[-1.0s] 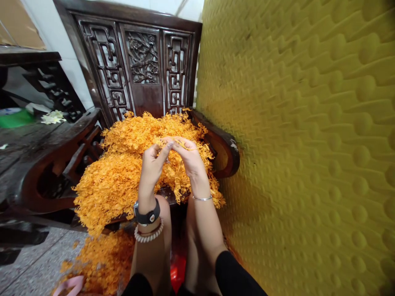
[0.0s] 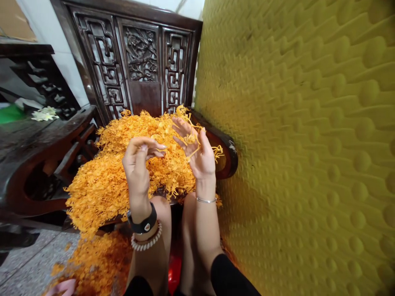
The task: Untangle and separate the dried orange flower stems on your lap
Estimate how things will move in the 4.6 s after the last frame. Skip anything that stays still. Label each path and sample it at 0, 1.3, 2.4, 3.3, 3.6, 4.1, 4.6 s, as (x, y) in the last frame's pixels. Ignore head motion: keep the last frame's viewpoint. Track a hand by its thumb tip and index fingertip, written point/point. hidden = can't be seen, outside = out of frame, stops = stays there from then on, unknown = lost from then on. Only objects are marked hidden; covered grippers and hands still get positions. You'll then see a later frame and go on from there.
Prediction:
orange branching flower stem: (194, 146) (202, 145) (190, 150) (182, 153) (200, 159) (193, 148) (190, 149)
left hand: (147, 144)/(152, 140) (123, 142)/(135, 155) (162, 144)/(161, 155) (171, 145)/(172, 152) (139, 144)/(144, 158) (157, 145)/(154, 140) (156, 141)/(169, 152)
right hand: (201, 126)/(178, 122) (225, 128)/(218, 147) (167, 152)/(164, 154) (179, 135)/(181, 134) (209, 127)/(208, 135) (186, 136)/(184, 149) (180, 145)/(186, 149)

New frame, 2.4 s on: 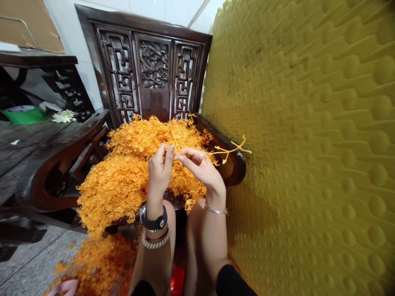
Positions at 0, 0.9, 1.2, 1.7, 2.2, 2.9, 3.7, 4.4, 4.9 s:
orange branching flower stem: (201, 156) (192, 158) (210, 165) (203, 154) (200, 155) (205, 162) (198, 159) (211, 158) (208, 154)
left hand: (173, 149)/(172, 159) (183, 151)/(183, 157) (152, 148)/(156, 162) (169, 150)/(165, 145) (168, 146)/(179, 157) (154, 149)/(160, 166) (186, 150)/(188, 163) (189, 162)/(191, 159) (197, 160)/(200, 164)
right hand: (178, 157)/(175, 159) (191, 141)/(193, 140) (220, 135)/(219, 142) (197, 143)/(195, 155) (191, 151)/(196, 155) (230, 135)/(220, 149) (199, 138)/(203, 148) (233, 135)/(227, 137) (221, 138)/(200, 129)

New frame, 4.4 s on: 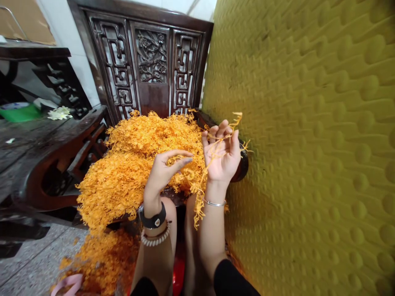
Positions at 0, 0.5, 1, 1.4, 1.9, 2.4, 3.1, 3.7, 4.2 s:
orange branching flower stem: (213, 155) (211, 150) (192, 159) (191, 153) (189, 149) (186, 156) (189, 150) (189, 159) (184, 158)
left hand: (191, 160)/(193, 156) (199, 158)/(202, 161) (176, 146)/(181, 153) (174, 146)/(176, 158) (179, 149)/(179, 146) (176, 151)/(178, 145) (170, 145)/(170, 144) (176, 149)/(178, 152) (168, 146)/(166, 150)
right hand: (237, 130)/(231, 133) (224, 133)/(201, 124) (176, 162)/(180, 166) (186, 142)/(182, 155) (189, 136)/(189, 134) (178, 142)/(173, 144) (194, 134)/(191, 141) (177, 151)/(182, 156) (169, 160)/(177, 167)

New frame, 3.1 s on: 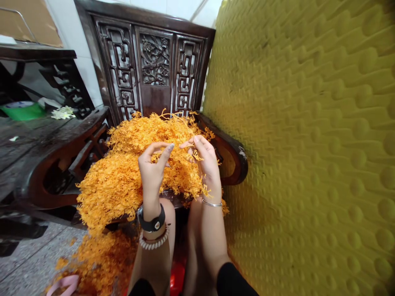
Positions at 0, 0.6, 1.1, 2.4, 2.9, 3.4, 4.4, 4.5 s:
orange branching flower stem: (190, 152) (189, 161) (185, 160) (202, 150) (199, 155) (181, 163) (196, 159) (201, 157)
left hand: (171, 146)/(171, 145) (177, 151)/(179, 153) (169, 147)/(167, 151) (177, 152)/(176, 148) (172, 148)/(170, 139) (161, 161)/(159, 155) (179, 160)/(178, 159) (173, 153)/(172, 153)
right hand: (195, 137)/(191, 143) (178, 152)/(182, 157) (170, 161)/(178, 168) (219, 134)/(218, 156) (209, 136)/(211, 152) (190, 145)/(199, 158) (214, 135)/(216, 152) (222, 133)/(222, 150)

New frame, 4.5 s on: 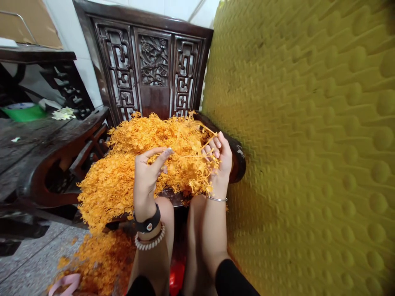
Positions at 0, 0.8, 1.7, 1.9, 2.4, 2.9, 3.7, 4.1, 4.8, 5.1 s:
orange branching flower stem: (199, 155) (298, 178) (199, 166) (201, 167) (213, 159) (204, 151) (194, 161) (200, 160) (201, 153) (199, 159)
handful of small orange florets: hidden (140, 154) hidden hidden hidden (158, 216) (176, 175) hidden hidden hidden
left hand: (171, 151)/(170, 152) (136, 140)/(140, 150) (169, 151)/(185, 165) (186, 167)/(192, 181) (205, 176)/(195, 190) (164, 202)/(167, 205) (192, 169)/(188, 166) (200, 196)/(196, 207) unknown
right hand: (218, 131)/(219, 148) (321, 168)/(296, 186) (217, 141)/(225, 159) (213, 142)/(222, 158) (226, 131)/(224, 146) (215, 132)/(218, 147) (197, 135)/(204, 149) (212, 131)/(213, 146) (218, 132)/(220, 148) (214, 132)/(216, 148)

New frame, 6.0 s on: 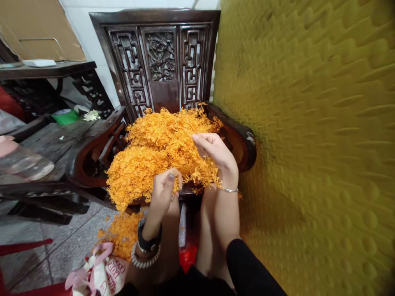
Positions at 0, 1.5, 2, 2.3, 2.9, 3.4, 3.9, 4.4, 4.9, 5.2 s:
orange branching flower stem: (197, 155) (191, 132) (189, 127) (190, 129) (206, 125) (216, 125) (215, 133) (197, 132) (188, 144) (193, 152)
left hand: (178, 173)/(181, 185) (106, 171)/(113, 170) (121, 172)/(114, 165) (109, 176)/(106, 168) (203, 141)/(196, 135) (215, 140)/(212, 146) (188, 133)/(194, 142) (189, 136)/(194, 144) (180, 133)/(181, 144) (171, 131)/(175, 140)
right hand: (194, 134)/(205, 150) (198, 117)/(202, 134) (198, 115)/(202, 131) (199, 114)/(202, 131) (222, 118)/(214, 118) (230, 116)/(224, 125) (224, 124)/(212, 132) (199, 132)/(199, 133) (186, 132)/(194, 147) (185, 129)/(194, 145)

